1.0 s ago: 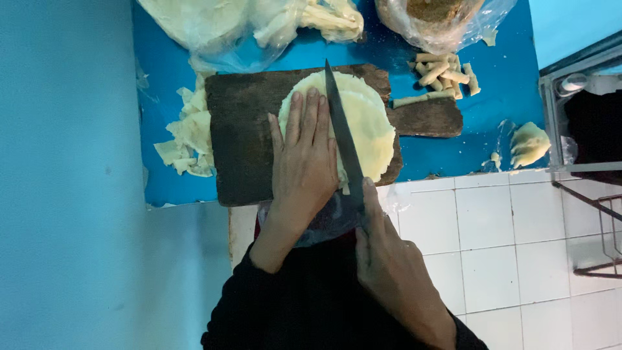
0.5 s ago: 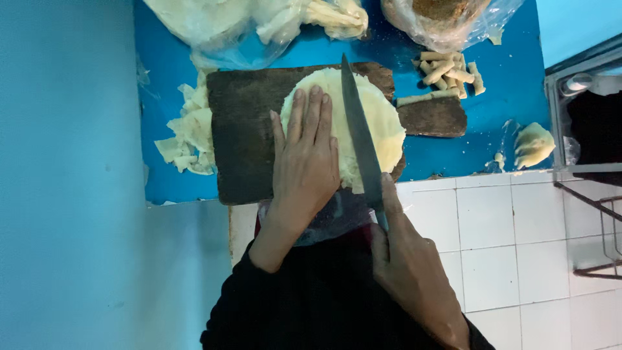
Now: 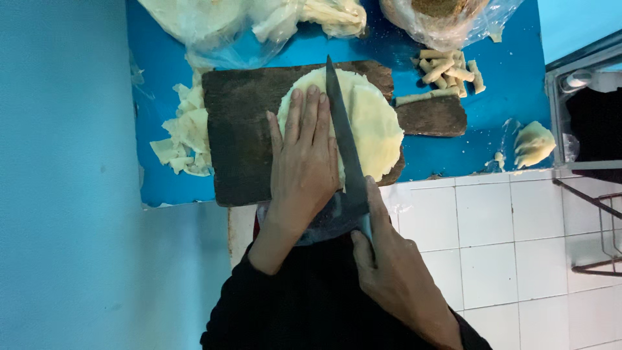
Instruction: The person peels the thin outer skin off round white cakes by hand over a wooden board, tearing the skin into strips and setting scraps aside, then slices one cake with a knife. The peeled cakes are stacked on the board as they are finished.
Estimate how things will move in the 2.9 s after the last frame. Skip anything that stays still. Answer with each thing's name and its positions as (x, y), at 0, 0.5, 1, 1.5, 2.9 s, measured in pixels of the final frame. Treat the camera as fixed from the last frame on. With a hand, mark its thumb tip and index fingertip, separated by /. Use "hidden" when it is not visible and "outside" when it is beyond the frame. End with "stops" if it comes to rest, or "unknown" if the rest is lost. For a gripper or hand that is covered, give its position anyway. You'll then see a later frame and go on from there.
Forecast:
large kitchen knife: (347, 142) (341, 129) (339, 116) (333, 111) (335, 117)
right hand: (354, 238)/(376, 174) (356, 217)/(365, 152) (353, 206)/(366, 147) (348, 200)/(359, 138) (352, 210)/(364, 152)

